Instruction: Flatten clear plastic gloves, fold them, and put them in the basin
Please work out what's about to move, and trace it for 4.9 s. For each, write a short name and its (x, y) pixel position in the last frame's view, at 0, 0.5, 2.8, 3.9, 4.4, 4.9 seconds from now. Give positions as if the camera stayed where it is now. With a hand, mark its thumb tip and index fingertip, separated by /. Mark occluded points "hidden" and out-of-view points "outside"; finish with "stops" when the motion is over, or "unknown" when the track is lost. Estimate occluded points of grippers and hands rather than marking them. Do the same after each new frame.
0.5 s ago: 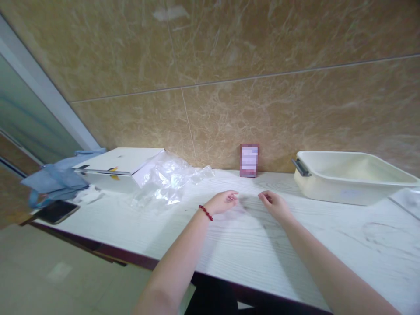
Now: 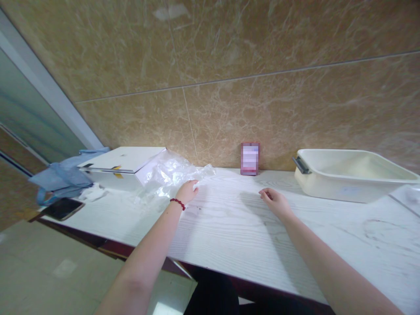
clear plastic glove: hidden hidden (171, 165) (175, 170) stops
left hand: (198, 188)/(199, 181) (189, 176)/(182, 167) (160, 151)/(159, 153) unknown

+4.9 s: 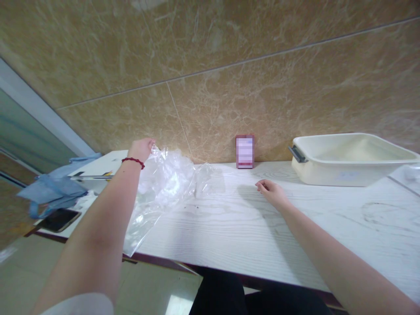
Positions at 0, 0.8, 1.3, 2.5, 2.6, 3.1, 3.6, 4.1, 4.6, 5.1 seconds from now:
clear plastic glove: (168, 171) (187, 146) hidden outside outside (274, 286) (258, 187) (266, 186) (262, 215) (263, 224)
left hand: (153, 142)/(155, 143) (157, 118)/(177, 123) unknown
right hand: (258, 184)/(257, 187) (248, 193)/(246, 184) (241, 225)/(256, 203) outside outside/(330, 303) (290, 218)/(292, 216) (282, 153)/(285, 157) (288, 178)/(281, 173) (288, 239)/(275, 226) (288, 256)/(276, 245)

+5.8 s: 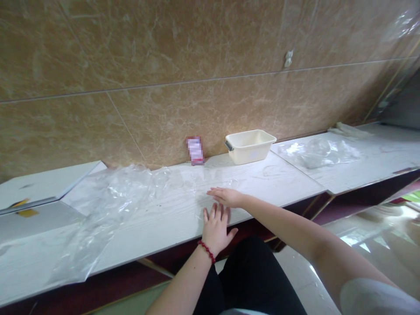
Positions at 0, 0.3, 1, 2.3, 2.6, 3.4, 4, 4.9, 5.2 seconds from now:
left hand: (238, 229)/(229, 208) (234, 231)/(229, 209) (235, 231)/(230, 207) (209, 189)/(209, 181) (201, 182)/(201, 174) (226, 197)/(226, 188) (226, 198)/(226, 191) (218, 190)/(218, 187) (216, 191)/(217, 187)
right hand: (215, 198)/(206, 194) (213, 199)/(203, 195) (210, 185)/(204, 177) (211, 210)/(211, 196) (211, 210)/(210, 196) (237, 183)/(239, 181) (233, 181)/(234, 179) (229, 188)/(225, 185) (229, 191)/(224, 186)

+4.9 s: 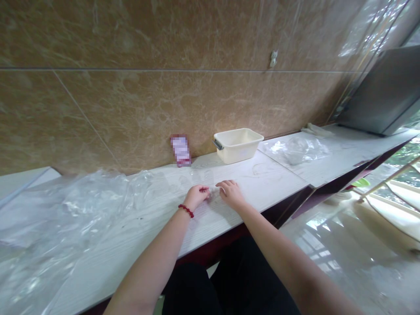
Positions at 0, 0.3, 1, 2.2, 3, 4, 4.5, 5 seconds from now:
clear plastic glove: (207, 189) (207, 189) (206, 189) (191, 198) stops
left hand: (210, 192)/(209, 189) (208, 194)/(208, 189) (212, 197)/(216, 190) (175, 188)/(169, 187) (183, 184)/(176, 175) (183, 192)/(184, 186) stops
right hand: (221, 190)/(217, 187) (222, 193)/(216, 188) (219, 196)/(217, 188) (188, 177)/(185, 177) (186, 186)/(182, 176) (198, 184)/(194, 188) stops

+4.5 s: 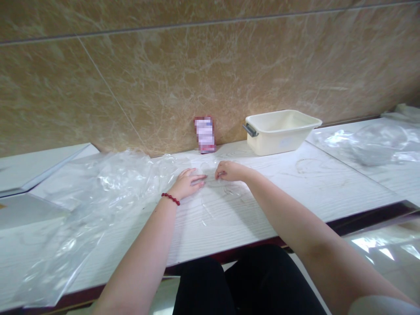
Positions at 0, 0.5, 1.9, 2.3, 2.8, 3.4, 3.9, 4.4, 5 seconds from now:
clear plastic glove: (214, 192) (215, 193) (215, 192) (212, 192) (215, 199) (230, 204) (236, 229) (228, 207) (223, 201)
left hand: (204, 183)/(206, 177) (205, 184)/(206, 178) (203, 188)/(202, 176) (195, 170)/(197, 165) (194, 172)/(197, 167) (220, 232)/(226, 207) (215, 245)/(224, 237) (208, 205)/(214, 205) (207, 193)/(204, 189)
right hand: (222, 176)/(216, 180) (222, 175)/(217, 178) (224, 176)/(219, 172) (217, 183)/(215, 180) (231, 223)/(233, 226) (249, 235)/(243, 233) (281, 275)/(259, 230) (249, 204)/(246, 206) (241, 194)/(243, 190)

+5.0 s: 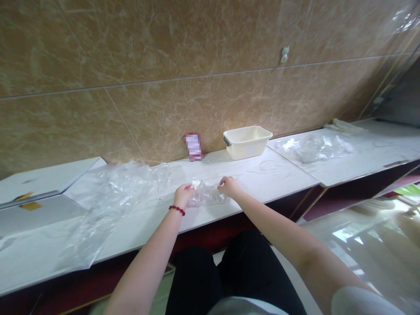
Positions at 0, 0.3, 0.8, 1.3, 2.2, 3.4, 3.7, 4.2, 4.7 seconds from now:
left hand: (194, 189)/(192, 186) (192, 188)/(188, 181) (192, 187)/(188, 181) (191, 193)/(187, 189) (190, 200)/(187, 195) (206, 191)/(206, 183) (208, 194)/(205, 186) (203, 191)/(200, 183) (209, 188)/(207, 181)
right hand: (219, 187)/(220, 185) (220, 188)/(221, 181) (220, 187)/(221, 179) (218, 187)/(220, 179) (218, 187)/(219, 178) (213, 183)/(210, 178) (209, 193)/(207, 184) (208, 192)/(211, 181) (209, 192)/(211, 181)

